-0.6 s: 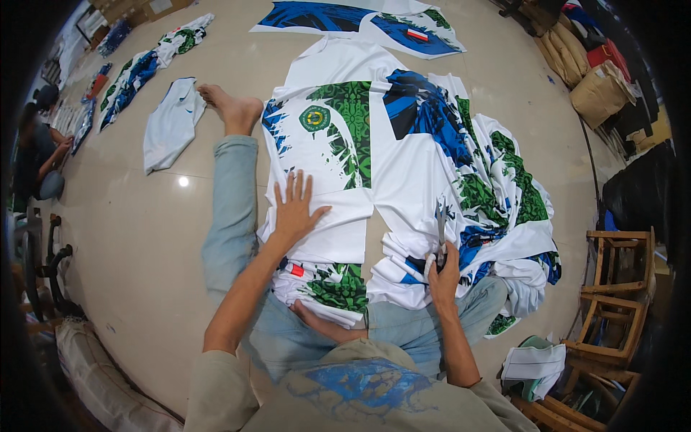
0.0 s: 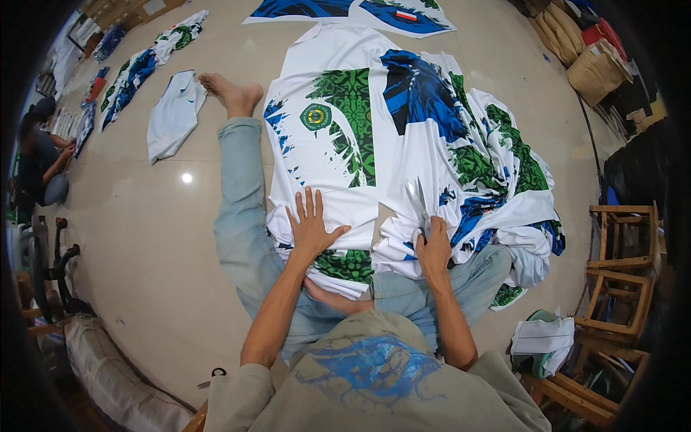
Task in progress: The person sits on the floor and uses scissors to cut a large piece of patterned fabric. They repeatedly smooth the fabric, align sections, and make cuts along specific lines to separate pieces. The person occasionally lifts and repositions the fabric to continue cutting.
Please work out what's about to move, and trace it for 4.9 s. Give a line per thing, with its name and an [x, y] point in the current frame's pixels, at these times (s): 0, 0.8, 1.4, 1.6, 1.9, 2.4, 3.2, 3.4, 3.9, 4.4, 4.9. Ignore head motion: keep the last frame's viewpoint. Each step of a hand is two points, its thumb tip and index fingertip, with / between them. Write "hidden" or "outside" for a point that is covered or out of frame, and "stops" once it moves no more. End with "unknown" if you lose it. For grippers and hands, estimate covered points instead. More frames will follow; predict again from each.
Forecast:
white-handled scissors: [424, 216] [389, 246] [381, 235] [381, 235] [380, 234] [380, 222] [378, 215] [377, 214] [378, 200] [380, 194] [378, 185]
right hand: [422, 235]/[433, 217] [382, 261]/[397, 238] [377, 246]/[380, 232] [377, 245]/[382, 231] [376, 248]/[382, 232] [374, 235]/[381, 220] [372, 223]/[379, 209] [370, 224]/[378, 209] [371, 209]/[379, 197] [372, 202]/[379, 191] [371, 193]/[377, 182]

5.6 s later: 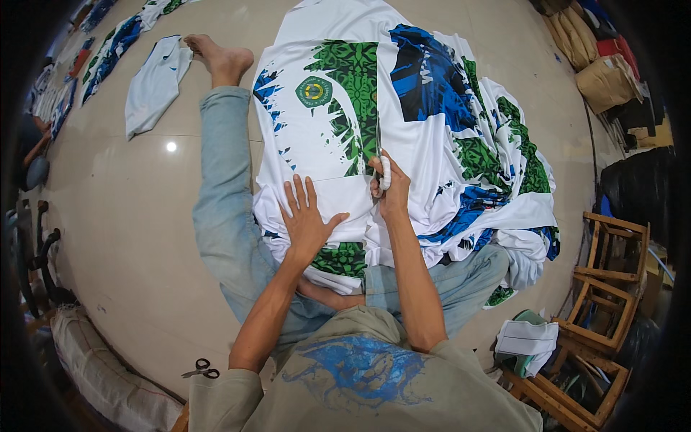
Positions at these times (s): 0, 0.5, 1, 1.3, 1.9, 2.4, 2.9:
white-handled scissors: [381, 153] [381, 143] [380, 134] [379, 130] [380, 121] [380, 113] [383, 103]
right hand: [373, 161]/[378, 150] [372, 152]/[377, 141] [374, 144]/[377, 133] [374, 140]/[376, 128] [380, 127]/[378, 118] [380, 117]/[377, 110] [377, 111]/[378, 100]

